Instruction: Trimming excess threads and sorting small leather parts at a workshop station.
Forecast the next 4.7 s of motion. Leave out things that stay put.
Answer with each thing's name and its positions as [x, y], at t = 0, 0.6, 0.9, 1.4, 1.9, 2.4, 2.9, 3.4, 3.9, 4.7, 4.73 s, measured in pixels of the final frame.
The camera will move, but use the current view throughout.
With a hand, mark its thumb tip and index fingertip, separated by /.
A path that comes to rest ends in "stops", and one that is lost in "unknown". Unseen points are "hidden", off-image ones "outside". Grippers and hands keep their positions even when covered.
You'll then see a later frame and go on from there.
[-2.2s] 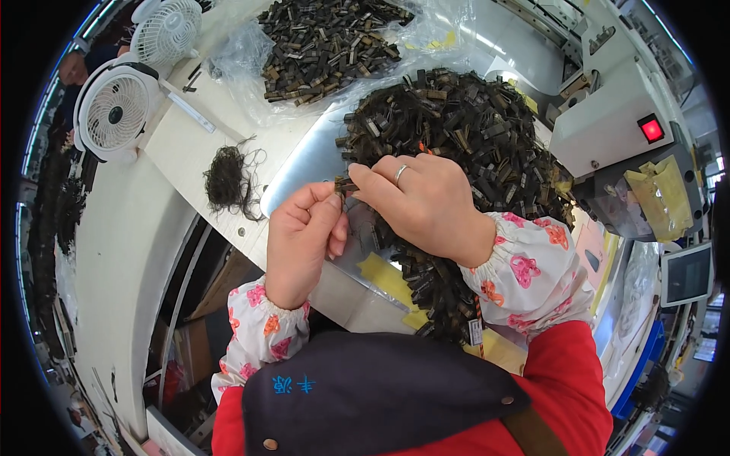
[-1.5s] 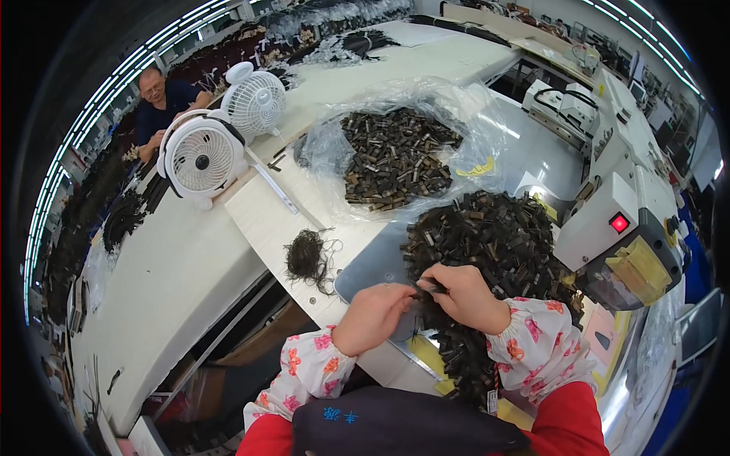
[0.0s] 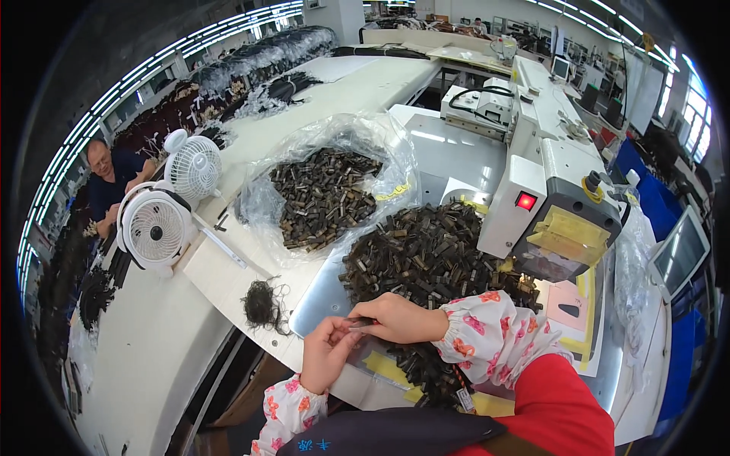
thread snips with orange braided cord: [364, 323] [378, 291] [375, 310] [374, 313] [366, 333] [350, 304] [349, 307] [372, 308] [374, 303] [371, 303] [373, 310]
small dark leather loop: [352, 327] [352, 305] [354, 323] [355, 328] [339, 309] [338, 307] [338, 308] [350, 315] [358, 321] stops
left hand: [355, 337]/[351, 325] [331, 320]/[331, 315] [348, 324]/[347, 318] [350, 334]/[349, 329] [331, 311]/[334, 309] [333, 309]/[336, 307] [334, 311]/[339, 310] [337, 316]/[347, 315] [355, 324]/[370, 319] [355, 325]/[366, 322] [356, 324]/[364, 320]
right hand: [361, 332]/[353, 317] [363, 302]/[361, 299] [360, 322]/[359, 313] [364, 324]/[368, 318] [362, 333]/[361, 327] [366, 310]/[357, 294] [364, 313]/[357, 300] [357, 313]/[353, 302] [357, 315]/[362, 306] [360, 311]/[363, 298] [360, 312]/[364, 299]

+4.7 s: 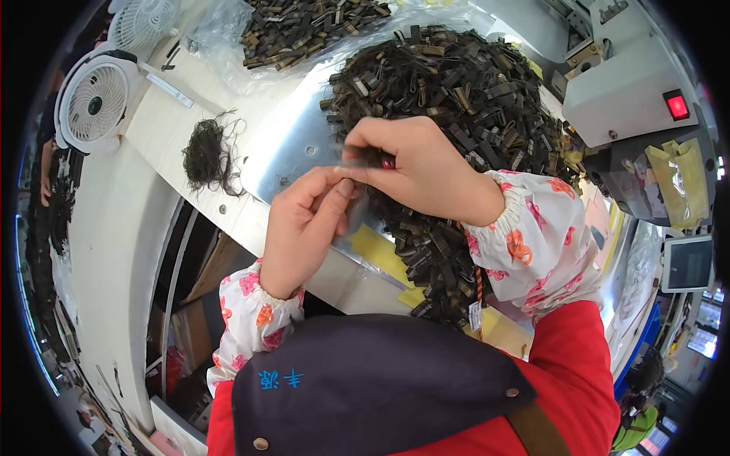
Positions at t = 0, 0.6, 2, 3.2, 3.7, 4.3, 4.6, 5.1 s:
thread snips with orange braided cord: [371, 160] [423, 81] [370, 167] [337, 140] [371, 150] [334, 143] [355, 129] [374, 137]
small dark leather loop: hidden hidden [285, 159] [323, 151] [339, 167] [322, 147] [330, 149] [342, 155]
left hand: [340, 181]/[354, 174] [312, 105]/[314, 91] [284, 171]/[286, 165] [314, 158]/[318, 153] [339, 171]/[357, 167] [314, 155]/[338, 150] [327, 160]/[344, 155] [339, 164]/[353, 156]
right hand: [350, 162]/[358, 141] [401, 67]/[382, 93] [345, 175]/[352, 165] [357, 149]/[349, 128] [350, 164]/[349, 139] [350, 156]/[346, 130] [349, 148]/[351, 124] [351, 148]/[360, 137]

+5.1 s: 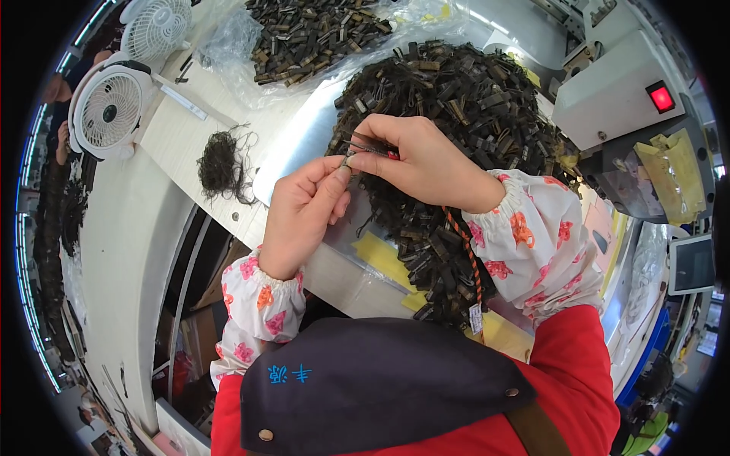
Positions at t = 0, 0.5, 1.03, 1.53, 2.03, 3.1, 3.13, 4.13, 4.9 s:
thread snips with orange braided cord: [376, 146] [388, 110] [401, 159] [398, 159] [394, 172] [438, 81] [435, 82] [396, 121] [361, 180]
small dark leather loop: [347, 163] [341, 127] [363, 163] [308, 80] hidden hidden hidden hidden hidden
left hand: [344, 171]/[358, 164] [276, 132]/[278, 111] [349, 171]/[349, 173] [304, 86]/[298, 92] [286, 23]/[280, 7] [350, 179]/[347, 156] [355, 169]/[351, 146] [323, 188]/[327, 171] [341, 204]/[339, 197]
right hand: [355, 156]/[364, 146] [360, 121]/[365, 131] [376, 168]/[382, 165] [377, 167]/[373, 157] [375, 182]/[372, 172] [421, 64]/[389, 74] [417, 65]/[385, 76] [362, 131]/[356, 127] [358, 196]/[343, 162]

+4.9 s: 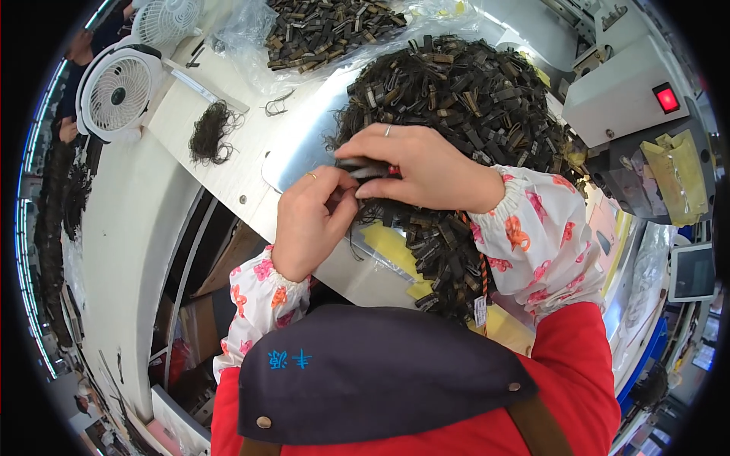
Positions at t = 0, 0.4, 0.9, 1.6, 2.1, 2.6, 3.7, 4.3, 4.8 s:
thread snips with orange braided cord: [370, 170] [406, 162] [398, 155] [398, 160] [400, 164] [386, 159] [379, 166] [370, 172] [360, 188]
small dark leather loop: hidden hidden hidden hidden hidden hidden [352, 180] [338, 179] [305, 141]
left hand: [348, 194]/[346, 187] [390, 206]/[384, 194] [86, 397]/[85, 395] unknown
right hand: [366, 186]/[352, 151] [398, 176]/[387, 162] [380, 171]/[378, 153] [384, 174]/[383, 157] [389, 177]/[386, 161] [379, 168]/[374, 157] [363, 175]/[363, 168] [358, 186]/[363, 171] [367, 184]/[356, 173]

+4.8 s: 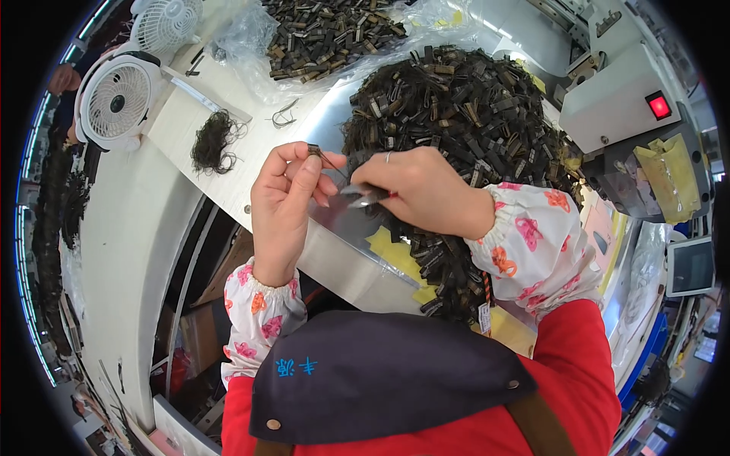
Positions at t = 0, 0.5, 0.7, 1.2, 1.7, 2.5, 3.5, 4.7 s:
thread snips with orange braided cord: [367, 196] [354, 153] [350, 155] [349, 161] [385, 162] [383, 145] [400, 148] [387, 163]
small dark leather loop: [314, 150] [333, 157] [336, 157] [339, 162] [368, 187] [359, 168] hidden hidden
left hand: [312, 157]/[316, 150] [330, 161]/[332, 161] [333, 162]/[333, 161] [341, 167]/[340, 166] [362, 191]/[373, 188] [357, 177]/[363, 176] [267, 116]/[264, 116] [330, 215]/[328, 202]
right hand: [374, 192]/[363, 182] [374, 165]/[369, 141] [374, 164]/[369, 146] [375, 169]/[367, 150] [364, 181]/[371, 164] [372, 162]/[374, 138] [380, 154]/[387, 147] [367, 170]/[376, 174]

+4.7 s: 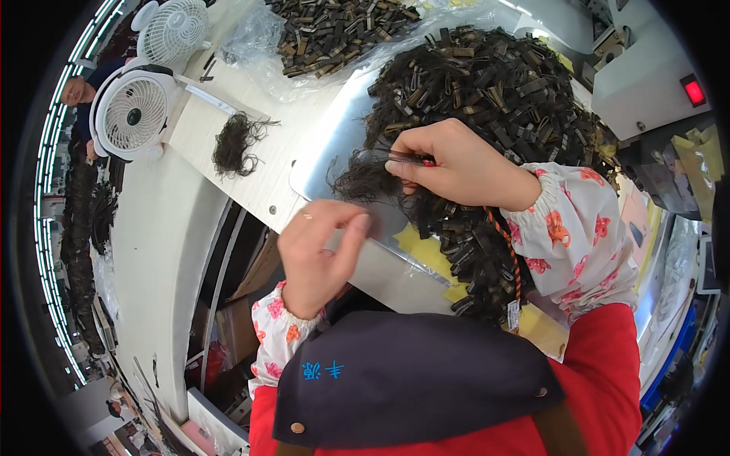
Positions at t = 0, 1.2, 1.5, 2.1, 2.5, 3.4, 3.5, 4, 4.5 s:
thread snips with orange braided cord: [412, 158] [396, 191] [404, 170] [397, 183] [387, 226] [389, 163] [403, 169] [403, 151] [369, 170]
small dark leather loop: hidden [367, 199] [356, 193] [367, 203] [327, 161] [365, 178] [374, 185] [386, 182] [358, 173]
left hand: [355, 216]/[352, 203] [360, 210]/[365, 192] [341, 207]/[342, 191] [359, 217]/[360, 211] [328, 172]/[331, 164] [361, 181]/[364, 177] [364, 186]/[371, 182] [380, 189]/[383, 186] [353, 176]/[357, 175]
right hand: [391, 168]/[400, 171] [397, 202]/[390, 188] [407, 187]/[396, 165] [398, 189]/[392, 174] [401, 213]/[393, 201] [389, 177]/[382, 149] [385, 181]/[380, 152] [381, 168]/[395, 146] [403, 177]/[382, 155]

